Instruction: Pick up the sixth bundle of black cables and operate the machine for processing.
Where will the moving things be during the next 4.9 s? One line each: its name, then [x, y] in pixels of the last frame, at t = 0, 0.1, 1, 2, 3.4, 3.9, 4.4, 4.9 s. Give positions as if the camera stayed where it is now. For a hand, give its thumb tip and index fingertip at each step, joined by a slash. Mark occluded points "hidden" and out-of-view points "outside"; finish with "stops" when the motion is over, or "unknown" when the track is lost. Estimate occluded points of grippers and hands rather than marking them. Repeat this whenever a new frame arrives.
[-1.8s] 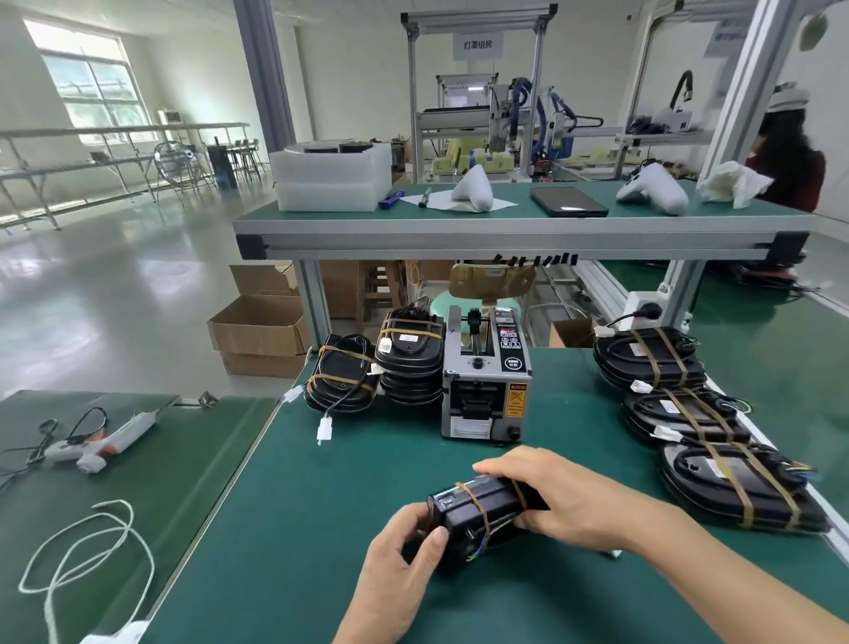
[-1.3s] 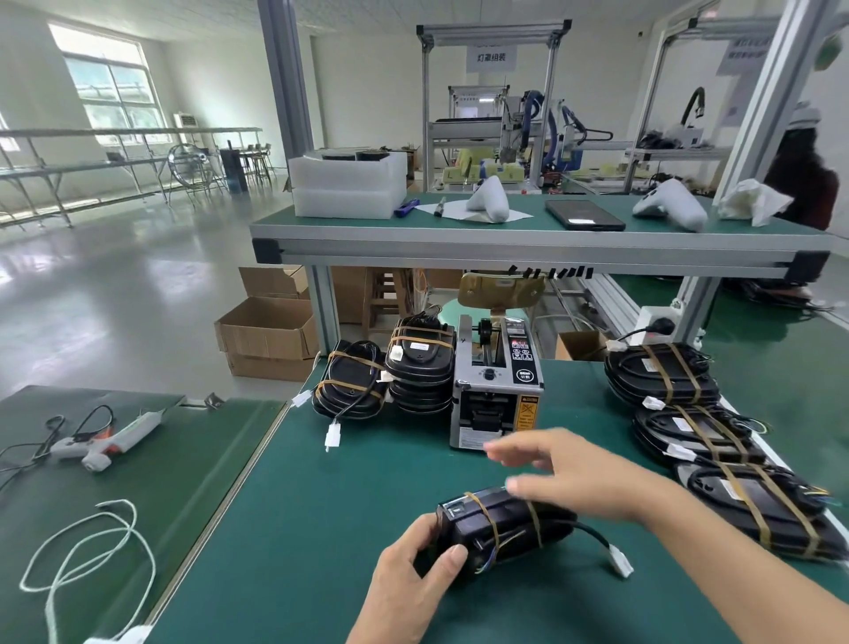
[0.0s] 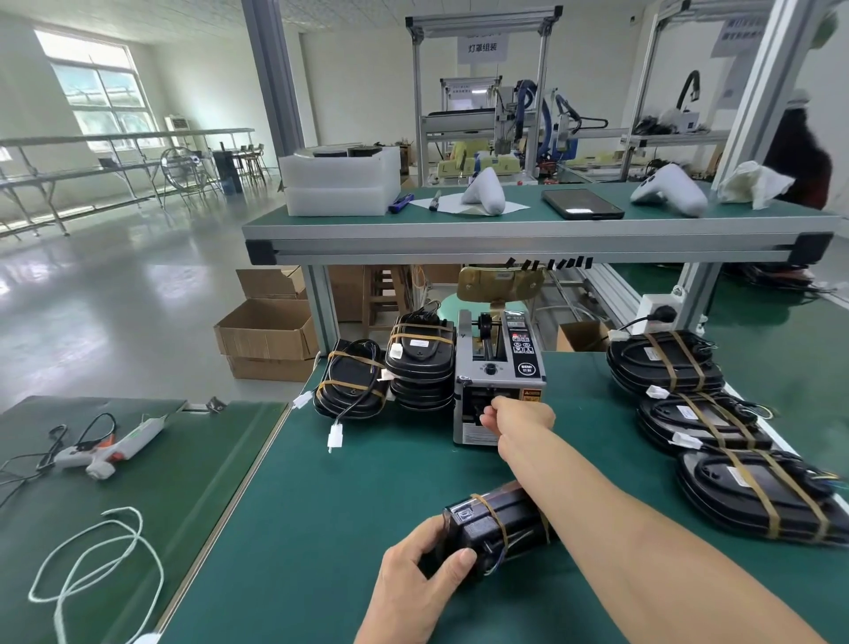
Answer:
small piece of black tape: hidden hidden [487, 471] [470, 515] hidden hidden hidden hidden
right hand: [494, 404]/[502, 409] [494, 403]/[500, 408] [494, 473]/[495, 476] [478, 516]/[480, 535] [472, 516]/[478, 536] [462, 508]/[476, 532] [462, 516]/[487, 528] [470, 508]/[483, 489]

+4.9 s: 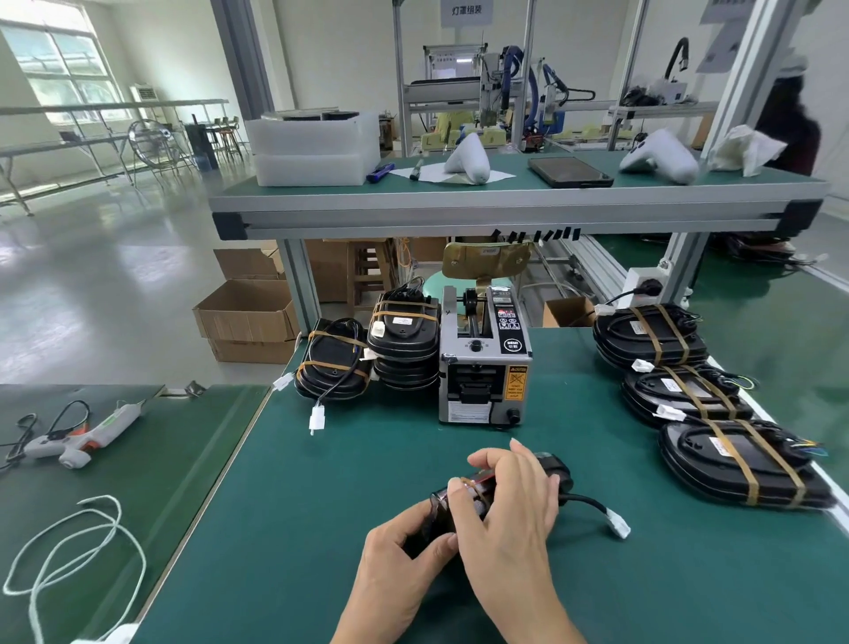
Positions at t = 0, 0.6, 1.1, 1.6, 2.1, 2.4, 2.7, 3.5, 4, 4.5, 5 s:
right hand: [456, 487]/[468, 467] [485, 394]/[484, 402] [477, 384]/[484, 386] [477, 385]/[486, 384] [544, 454]/[546, 454] [535, 461]/[538, 462] [535, 458]/[536, 457] [536, 459]/[535, 463] [537, 461]/[534, 468] [535, 462]/[530, 454] [533, 459]/[533, 450]

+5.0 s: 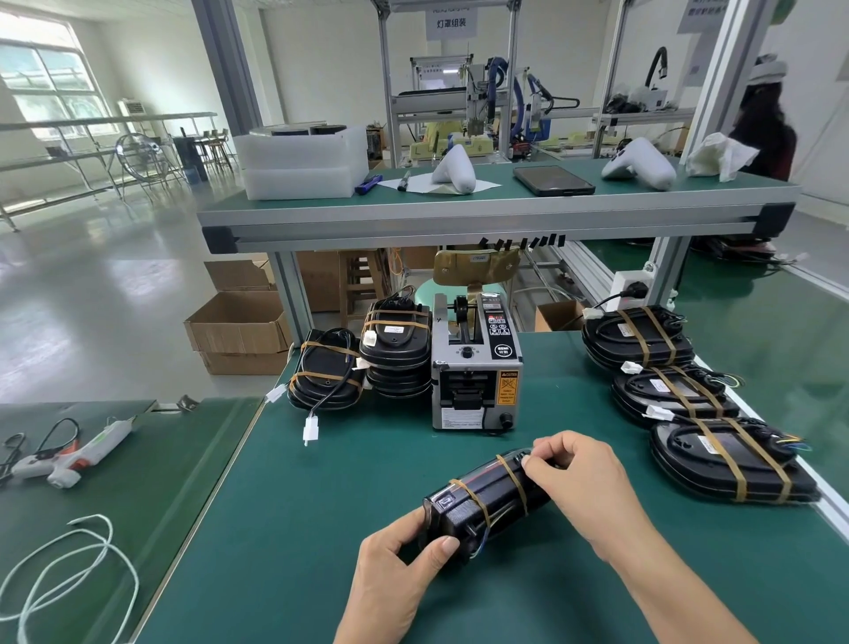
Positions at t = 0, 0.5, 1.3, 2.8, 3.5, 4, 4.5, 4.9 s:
black rubber-banded unit with cable: [487, 501] [488, 501] [481, 503] [453, 513] stops
left hand: [462, 535]/[455, 499] [460, 534]/[453, 500] [456, 544]/[455, 504] [465, 562]/[446, 500] [460, 561]/[440, 509] [459, 561]/[443, 509] [461, 559]/[446, 520] [460, 559]/[448, 519]
right hand: [525, 463]/[525, 454] [516, 449]/[528, 447] [519, 451]/[513, 457] [489, 384]/[485, 393] [472, 391]/[477, 394] [475, 389]/[477, 393] [467, 448]/[472, 456] [474, 462]/[471, 469]

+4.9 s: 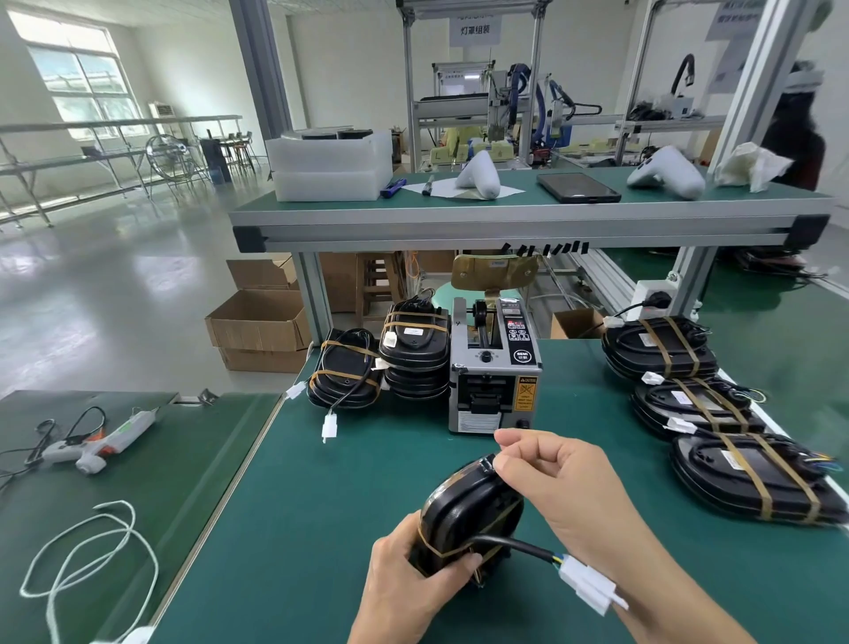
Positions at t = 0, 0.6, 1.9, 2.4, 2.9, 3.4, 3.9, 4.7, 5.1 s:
right hand: [493, 465]/[491, 473] [492, 470]/[491, 477] [482, 465]/[493, 470] [478, 461]/[489, 452] [511, 451]/[496, 435] [500, 400]/[492, 398] [489, 394]/[491, 396] [508, 435]/[505, 441] [499, 443]/[496, 455]

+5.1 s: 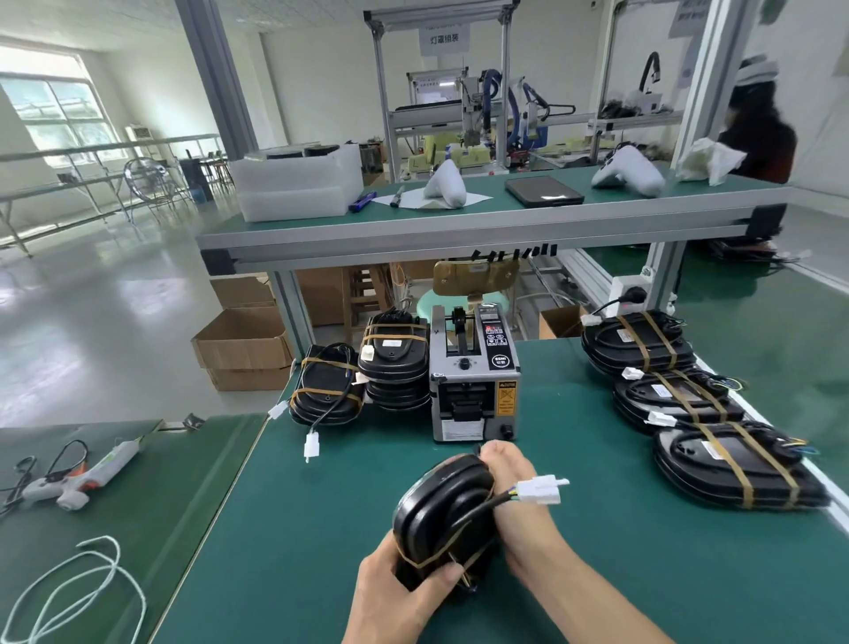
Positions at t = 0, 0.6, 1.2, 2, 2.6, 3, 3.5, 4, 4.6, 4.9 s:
black rubber-banded unit with cable: [447, 520] [482, 509] [490, 522] [487, 524] [486, 527] [487, 528] [494, 519] [498, 519] [492, 524] [492, 523]
small piece of black tape: hidden [455, 457] [498, 487] [483, 500] hidden hidden hidden hidden hidden hidden
left hand: [466, 575]/[448, 530] [458, 553]/[442, 504] [474, 581]/[458, 518] stops
right hand: [479, 451]/[476, 464] [466, 449]/[468, 463] [504, 482]/[507, 499] [491, 499]/[497, 520] [482, 495]/[493, 516] [481, 498]/[498, 489] [519, 435]/[515, 438] [480, 406]/[480, 409] [476, 401]/[478, 402] [473, 395]/[479, 401]

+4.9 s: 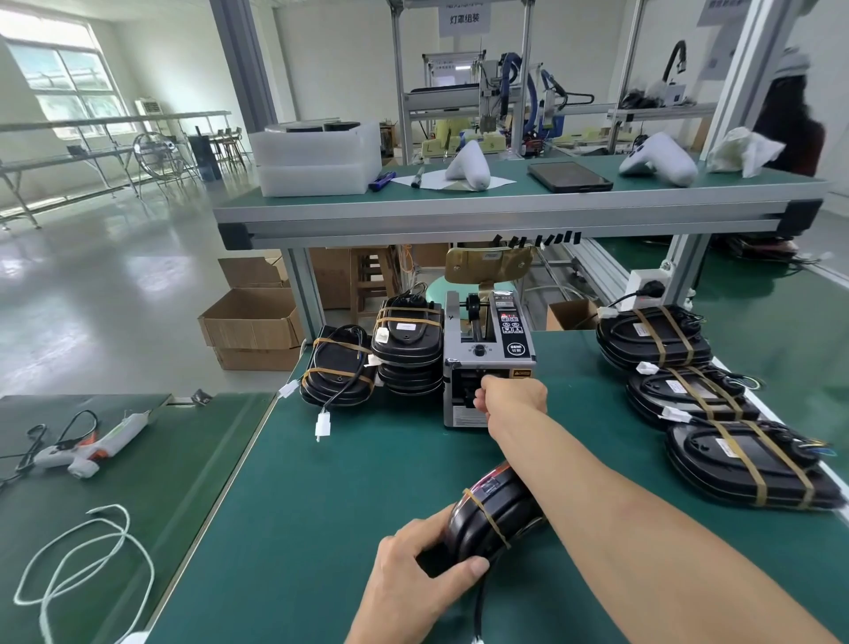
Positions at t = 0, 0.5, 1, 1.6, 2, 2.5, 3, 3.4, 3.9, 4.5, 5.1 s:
black rubber-banded unit with cable: [504, 509] [505, 510] [513, 498] [512, 497] [513, 497] [512, 498] [512, 499] [511, 499] [510, 498] [511, 492] [468, 500]
small piece of black tape: hidden hidden [568, 426] [558, 438] [557, 437] [555, 438] hidden hidden hidden hidden hidden
left hand: [485, 568]/[472, 505] [484, 570]/[471, 506] [484, 568]/[469, 508] [482, 568]/[470, 510] [484, 566]/[471, 510] [484, 566]/[471, 510] [484, 570]/[470, 509] [486, 566]/[471, 509] [484, 565]/[472, 509] [484, 571]/[477, 509] [484, 575]/[476, 532]
right hand: [486, 383]/[492, 388] [480, 392]/[483, 394] [572, 428]/[574, 441] [561, 441]/[559, 443] [560, 439]/[559, 442] [558, 432]/[559, 437] [555, 435]/[566, 453] [552, 434]/[568, 437] [560, 430]/[541, 431] [533, 420]/[530, 434] [424, 480]/[435, 459]

